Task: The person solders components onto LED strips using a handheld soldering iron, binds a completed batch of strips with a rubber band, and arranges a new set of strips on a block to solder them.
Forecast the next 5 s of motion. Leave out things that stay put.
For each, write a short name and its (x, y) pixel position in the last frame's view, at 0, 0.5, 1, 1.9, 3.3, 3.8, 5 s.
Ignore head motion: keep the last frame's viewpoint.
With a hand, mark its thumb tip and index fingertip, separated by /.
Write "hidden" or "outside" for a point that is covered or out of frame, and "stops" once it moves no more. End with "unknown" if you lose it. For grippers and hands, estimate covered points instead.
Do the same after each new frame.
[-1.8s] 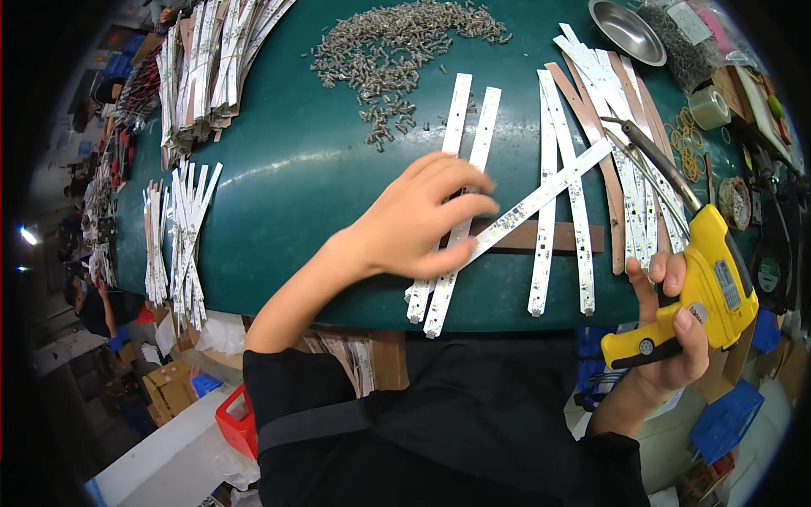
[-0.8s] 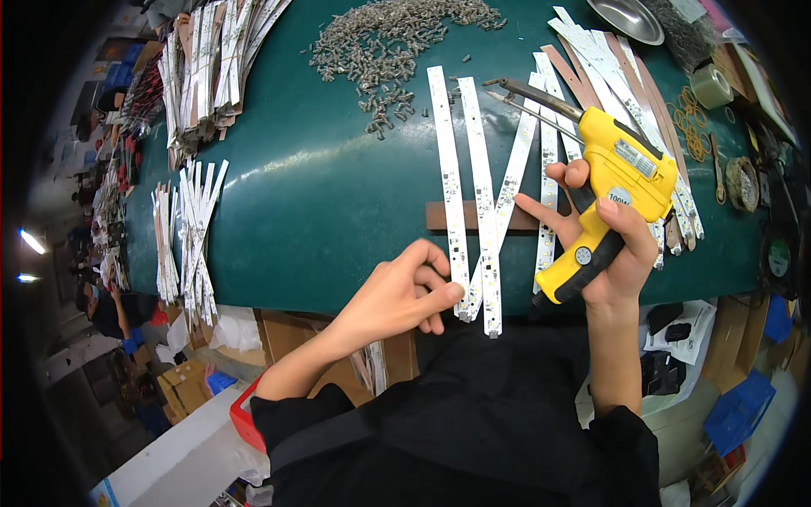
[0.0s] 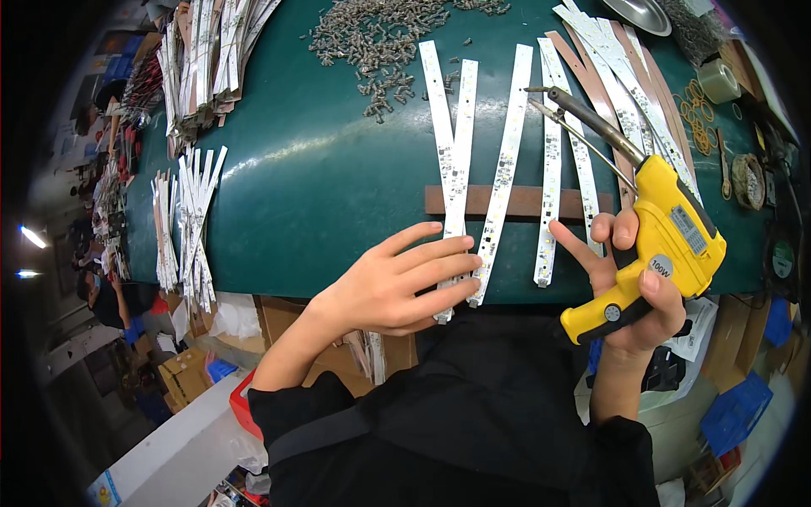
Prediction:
yellow soldering gun: (672, 228) (681, 236) (692, 233) (690, 251) (651, 252) (625, 254) (605, 239)
white LED strip: (459, 190) (486, 186) (495, 174) stops
white LED strip: (506, 175) (527, 168) stops
small dark capacitor: hidden hidden hidden (464, 57) (428, 119) (433, 148) (441, 149)
left hand: (447, 294)/(469, 284) (525, 313)/(538, 273) (470, 196)/(481, 142) (450, 59)/(453, 55) (420, 119)/(429, 111) (427, 152)/(429, 141) (433, 155)/(437, 142)
right hand: (652, 288)/(627, 190) (658, 293)/(640, 190) (667, 284)/(649, 196) (654, 308)/(650, 205) (624, 304)/(610, 218) (597, 303)/(581, 221) (574, 286)/(566, 214)

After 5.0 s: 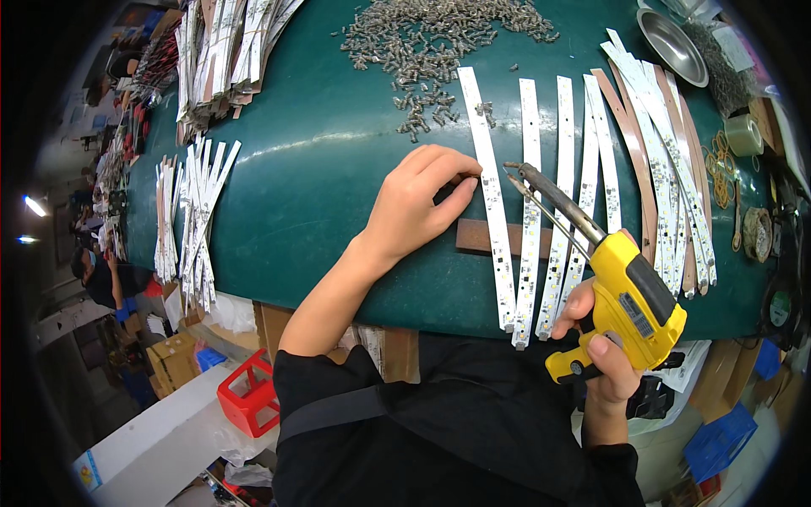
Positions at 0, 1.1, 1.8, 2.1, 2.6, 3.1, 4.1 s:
yellow soldering gun: (630, 295) (611, 291) (603, 283) (612, 282) (656, 291) (686, 320) (668, 320)
small dark capacitor: hidden hidden hidden hidden (511, 67) (511, 65) (519, 190)
left hand: (467, 183)/(474, 170) (470, 184)/(476, 166) (470, 182)/(472, 172) (470, 180)/(472, 170) (467, 181)/(471, 169) (502, 72)/(508, 65) (507, 193)/(515, 187)
right hand: (597, 339)/(594, 264) (578, 327)/(587, 247) (565, 319)/(586, 233) (576, 318)/(590, 244) (621, 329)/(624, 252) (655, 349)/(660, 277) (636, 349)/(644, 283)

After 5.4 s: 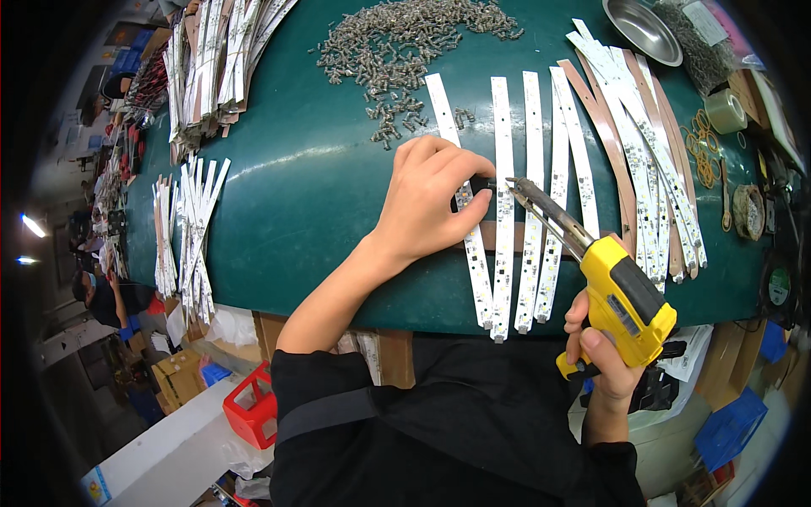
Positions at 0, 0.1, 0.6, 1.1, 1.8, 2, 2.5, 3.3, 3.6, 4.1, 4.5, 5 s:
yellow soldering gun: (622, 297) (619, 297) (614, 299) (622, 301) (661, 302) (656, 300) (661, 304) (656, 310) (654, 309) (637, 296) (635, 295) (645, 296)
small dark capacitor: hidden hidden hidden hidden hidden (387, 139) (435, 149) (520, 175) stops
left hand: (480, 193)/(489, 177) (480, 193)/(489, 177) (482, 190)/(491, 178) (484, 191)/(491, 177) (402, 158)/(396, 146) (385, 149)/(378, 142) (428, 149)/(426, 135) (514, 178)/(519, 172) stops
right hand: (585, 332)/(604, 249) (580, 331)/(602, 248) (578, 331)/(598, 259) (586, 333)/(605, 255) (624, 335)/(640, 261) (617, 336)/(640, 256) (628, 337)/(644, 264) (620, 341)/(637, 269) (617, 341)/(635, 270) (596, 327)/(623, 249) (597, 326)/(625, 244) (607, 326)/(621, 258)

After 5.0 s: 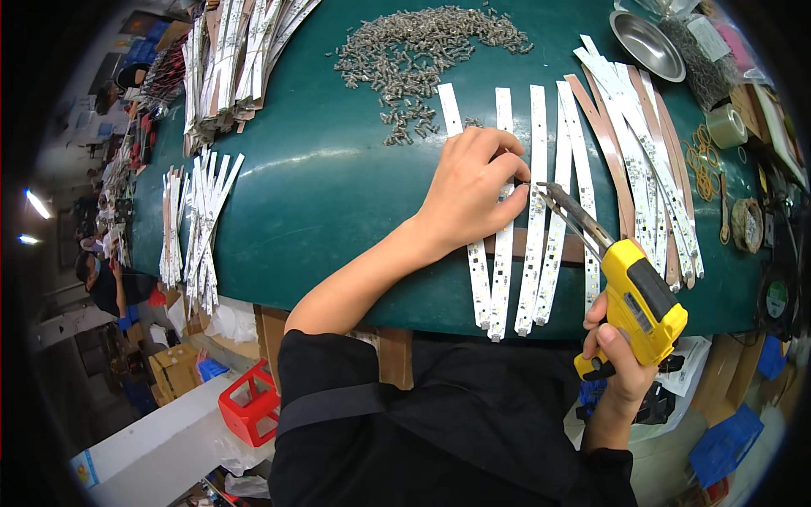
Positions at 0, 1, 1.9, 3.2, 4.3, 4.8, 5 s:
yellow soldering gun: (640, 299) (667, 298) (669, 312) stops
small dark capacitor: hidden (381, 115) (553, 172) (556, 170) (554, 178) stops
left hand: (517, 188)/(519, 178) (379, 118)/(379, 106) (543, 175)/(550, 168) (547, 174)/(552, 165) (547, 177)/(550, 172) (541, 181)/(548, 167) (541, 182)/(549, 174)
right hand: (602, 327)/(618, 263) (634, 324)/(652, 265) (632, 336)/(656, 274) stops

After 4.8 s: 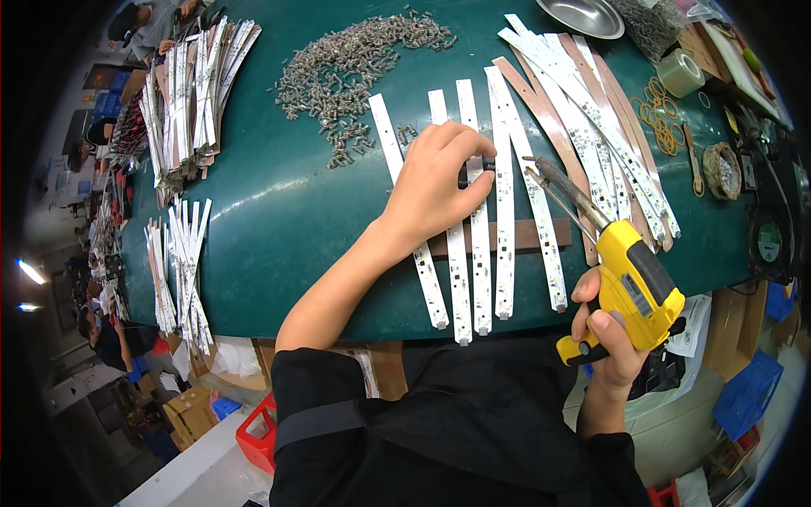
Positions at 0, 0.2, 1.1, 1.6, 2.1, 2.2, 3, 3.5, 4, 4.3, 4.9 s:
yellow soldering gun: (635, 281) (636, 281) (619, 276) (610, 272) (627, 275) (631, 275) (643, 266) (654, 272) (663, 285) (658, 287) (650, 287)
small dark capacitor: hidden hidden hidden hidden hidden hidden (320, 128) (321, 116) (459, 124) (517, 163) (513, 165)
left hand: (484, 173)/(487, 157) (484, 174)/(491, 164) (479, 171)/(483, 156) (481, 173)/(483, 164) (482, 174)/(482, 165) (483, 174)/(484, 164) (317, 132)/(314, 124) (313, 117)/(318, 110) (448, 124)/(454, 112) (516, 166)/(514, 157) (510, 172)/(507, 163)
right hand: (596, 312)/(615, 245) (597, 311)/(617, 243) (582, 307)/(603, 234) (572, 302)/(593, 229) (585, 308)/(606, 236) (589, 309)/(608, 238) (609, 299)/(621, 236) (619, 304)/(633, 239) (628, 314)/(640, 252) (621, 316)/(641, 254) (615, 316)/(629, 251)

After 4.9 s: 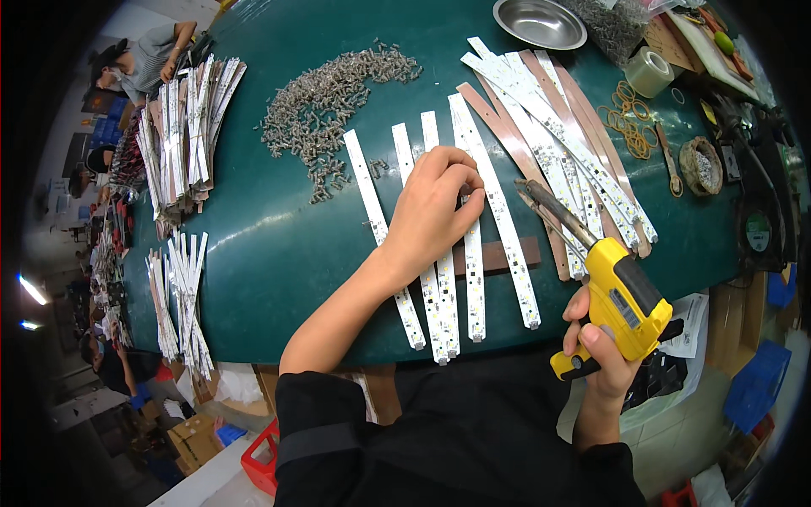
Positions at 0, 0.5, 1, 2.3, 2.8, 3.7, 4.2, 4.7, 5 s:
yellow soldering gun: (623, 297) (622, 295) (630, 298) (646, 236) (635, 305) (682, 332) (687, 317) (673, 302) (669, 310)
white LED strip: (380, 232) (380, 232) (380, 232) (380, 232) (380, 232) (423, 208) (427, 205) (237, 262) (240, 253)
white LED strip: (428, 276) (428, 276) (428, 276) (428, 276) (428, 276) (448, 218) (429, 208) (238, 262) (242, 253)
white LED strip: (445, 259) (445, 259) (445, 259) (445, 259) (445, 259) (467, 212) (434, 206) (241, 261) (243, 254)
white LED strip: (473, 232) (473, 232) (473, 232) (473, 232) (473, 232) (473, 210) (439, 203) (241, 261) (243, 254)
small dark capacitor: (482, 189) (486, 187) (496, 174) hidden hidden hidden hidden hidden hidden
left hand: (478, 196)/(476, 188) (480, 188)/(479, 183) (486, 183)/(486, 181) (470, 217)/(464, 209) (566, 327)/(554, 303) (478, 253)/(416, 188) (435, 243)/(386, 179) (249, 252)/(228, 236) (230, 236)/(215, 224)
right hand: (587, 329)/(600, 263) (584, 328)/(601, 261) (592, 330)/(608, 264) (621, 280)/(622, 230) (583, 321)/(605, 277) (635, 337)/(662, 286) (642, 322)/(661, 285) (632, 309)/(651, 268) (627, 318)/(647, 276)

